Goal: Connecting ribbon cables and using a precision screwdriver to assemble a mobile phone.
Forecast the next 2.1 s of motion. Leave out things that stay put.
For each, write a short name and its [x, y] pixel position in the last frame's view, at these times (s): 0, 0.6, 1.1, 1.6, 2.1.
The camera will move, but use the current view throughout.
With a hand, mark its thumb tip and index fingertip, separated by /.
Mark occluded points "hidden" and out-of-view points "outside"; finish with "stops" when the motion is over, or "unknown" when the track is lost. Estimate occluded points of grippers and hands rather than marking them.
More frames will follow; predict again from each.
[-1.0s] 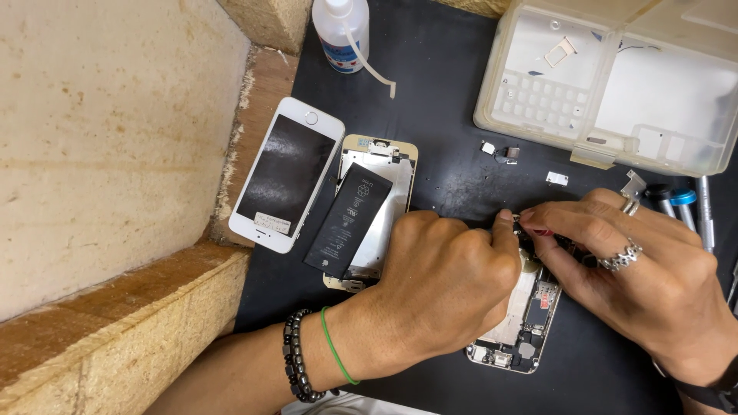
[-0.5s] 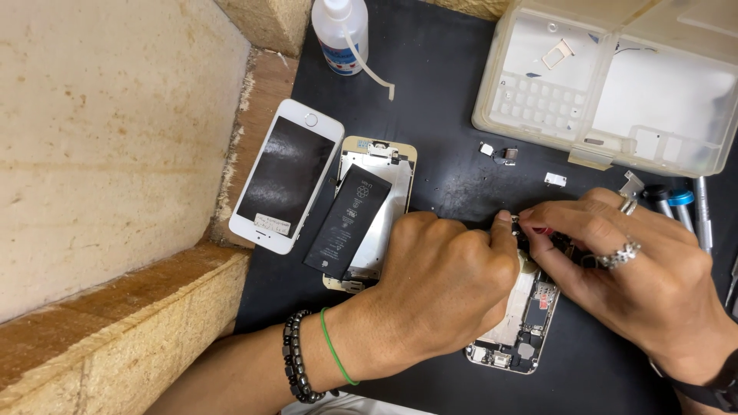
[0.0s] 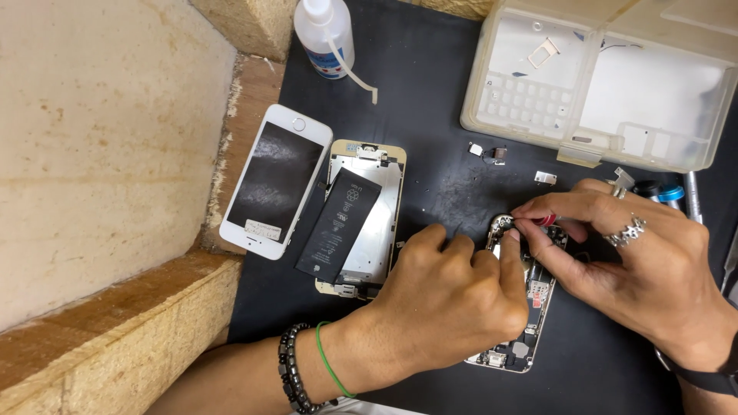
precision screwdriver with red collar: [556, 220] [546, 232] [545, 212] [522, 222] [532, 211]
left hand: [490, 253]/[508, 235] [490, 265]/[504, 229] [494, 271]/[501, 232] [494, 274]/[501, 232] [492, 268]/[503, 229]
right hand: [524, 224]/[533, 209] [525, 229]/[531, 214] [513, 226]/[521, 207] [508, 228]/[500, 213] [505, 225]/[507, 202]

